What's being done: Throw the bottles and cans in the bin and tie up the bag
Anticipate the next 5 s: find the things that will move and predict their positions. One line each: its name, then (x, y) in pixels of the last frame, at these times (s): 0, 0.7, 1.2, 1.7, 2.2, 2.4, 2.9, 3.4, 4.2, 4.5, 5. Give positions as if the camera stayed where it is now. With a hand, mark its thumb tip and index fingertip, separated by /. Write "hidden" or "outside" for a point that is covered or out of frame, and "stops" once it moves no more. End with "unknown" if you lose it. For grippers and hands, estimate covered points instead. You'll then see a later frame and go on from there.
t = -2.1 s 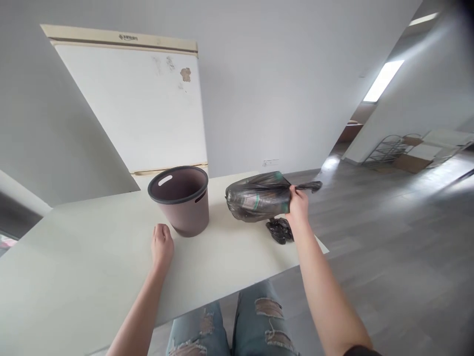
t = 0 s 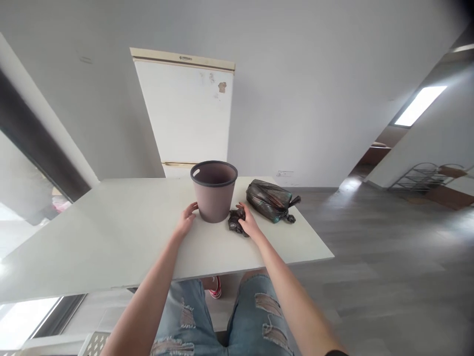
mauve plastic bin: (214, 192) (209, 200) (210, 201) (208, 202) (207, 204) (207, 204) (213, 203) stops
black bin liner: (237, 222) (235, 222) (237, 225) (232, 223) (234, 224) (237, 224) (234, 230) (232, 230) (230, 232) (225, 226) (223, 229)
left hand: (195, 216)/(199, 204) (191, 210)/(194, 211) (191, 210)/(194, 211) (191, 210)/(194, 210) (190, 209)/(192, 210) (186, 209)/(188, 210) (212, 241)/(216, 228) (216, 240)/(220, 241) (209, 232)/(208, 229) (196, 232)/(195, 229) (182, 237)/(184, 232)
right hand: (241, 223)/(235, 206) (237, 220)/(232, 216) (237, 216)/(235, 218) (236, 220)/(234, 217) (239, 216)/(239, 219) (241, 215)/(240, 217) (237, 223)/(234, 224) (243, 214)/(237, 212) (243, 221)/(242, 226) (257, 211)/(263, 215) (258, 210)/(261, 207)

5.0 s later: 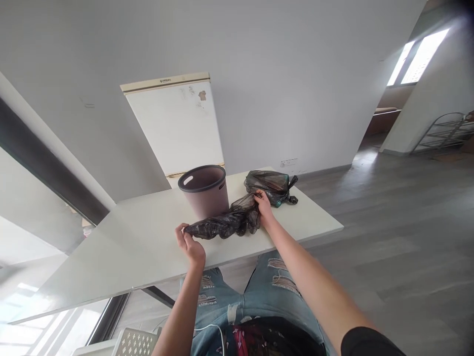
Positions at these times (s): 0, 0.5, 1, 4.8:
left hand: (186, 231)/(187, 227) (204, 236)/(199, 230) (184, 225)/(181, 216) (156, 231)/(155, 216)

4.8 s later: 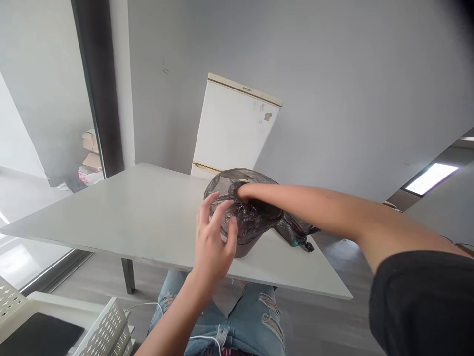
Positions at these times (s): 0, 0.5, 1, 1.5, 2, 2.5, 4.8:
mauve plastic bin: (243, 240) (243, 240) (243, 240) (243, 240) (234, 228) (237, 225) (307, 238)
filled black trash bag: (293, 230) (293, 230) (293, 230) (293, 230) (293, 230) (294, 221) (296, 234)
black bin liner: hidden (259, 204) (283, 209) (285, 214) (282, 213) (254, 206) (332, 223)
left hand: (230, 218)/(233, 203) (232, 185)/(233, 180) (220, 212)/(216, 195) (223, 218)/(214, 200) (216, 220)/(212, 207) (213, 231)/(209, 225) (283, 245)/(265, 225)

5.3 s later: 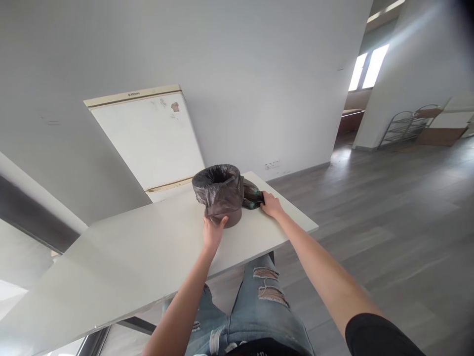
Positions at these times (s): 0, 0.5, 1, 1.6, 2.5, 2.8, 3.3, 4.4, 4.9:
mauve plastic bin: (223, 203) (222, 192) (224, 187) stops
filled black trash bag: (252, 195) (271, 197) (251, 217) (191, 229) (193, 228) (193, 218) (192, 220) (191, 219) (189, 222)
black bin liner: (218, 189) (217, 177) (222, 173) stops
left hand: (225, 216)/(209, 210) (220, 202)/(211, 198) (217, 210)/(217, 202) (179, 228)/(177, 217) (184, 237)/(185, 232) (181, 233)/(183, 236) (168, 229)/(175, 228) (178, 229)/(180, 231) (163, 225)/(165, 226)
right hand: (262, 203)/(260, 195) (295, 202)/(289, 200) (274, 228)/(277, 232) (195, 212)/(198, 215) (204, 226)/(200, 228) (196, 226)/(196, 229) (211, 213)/(208, 208) (196, 227)/(197, 223) (207, 218)/(201, 217)

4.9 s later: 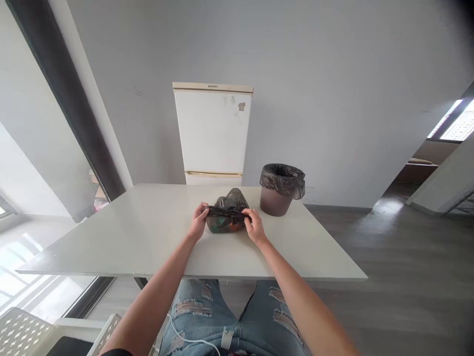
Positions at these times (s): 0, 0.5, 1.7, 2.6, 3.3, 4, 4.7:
clear bottle with teal cap: hidden hidden hidden (211, 227) (214, 229) (207, 231) (125, 216)
left hand: (209, 207)/(207, 209) (188, 207)/(189, 209) (216, 225)/(217, 229) (215, 240)/(217, 243) (210, 228)/(206, 230) (202, 224)/(199, 226) (116, 194)/(115, 190)
right hand: (246, 217)/(241, 214) (256, 212)/(256, 219) (229, 237)/(224, 235) (242, 192)/(239, 194) (240, 221)/(240, 222) (232, 229)/(221, 221) (233, 230)/(230, 225)

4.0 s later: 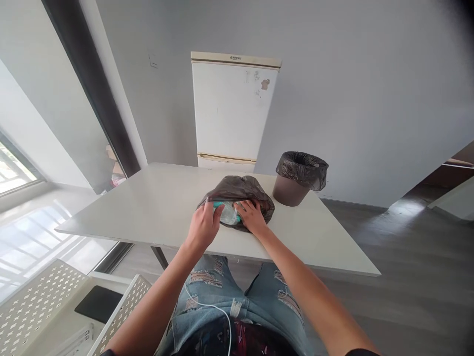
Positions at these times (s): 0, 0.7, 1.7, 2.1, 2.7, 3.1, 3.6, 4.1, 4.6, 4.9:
filled black trash bag: (241, 198) (246, 205) (253, 213) (253, 213) (253, 213) (251, 214) (253, 205) (247, 202) stops
clear bottle with teal cap: (226, 213) (146, 191) (149, 186) stops
clear bottle with teal cap: (239, 209) (250, 211) hidden hidden (185, 172) (175, 171) stops
orange drink can: hidden hidden hidden hidden hidden hidden (257, 206) (258, 196) (258, 210) (267, 209)
left hand: (221, 206)/(217, 207) (138, 169)/(137, 165) (143, 198)/(130, 195) (238, 316)/(242, 266) (193, 185)/(184, 176) (182, 183)/(176, 178) (229, 215)/(224, 200) (229, 183)/(229, 181) (225, 198)/(225, 187) (262, 229)/(270, 216)
right hand: (245, 214)/(235, 205) (247, 214)/(244, 210) unknown

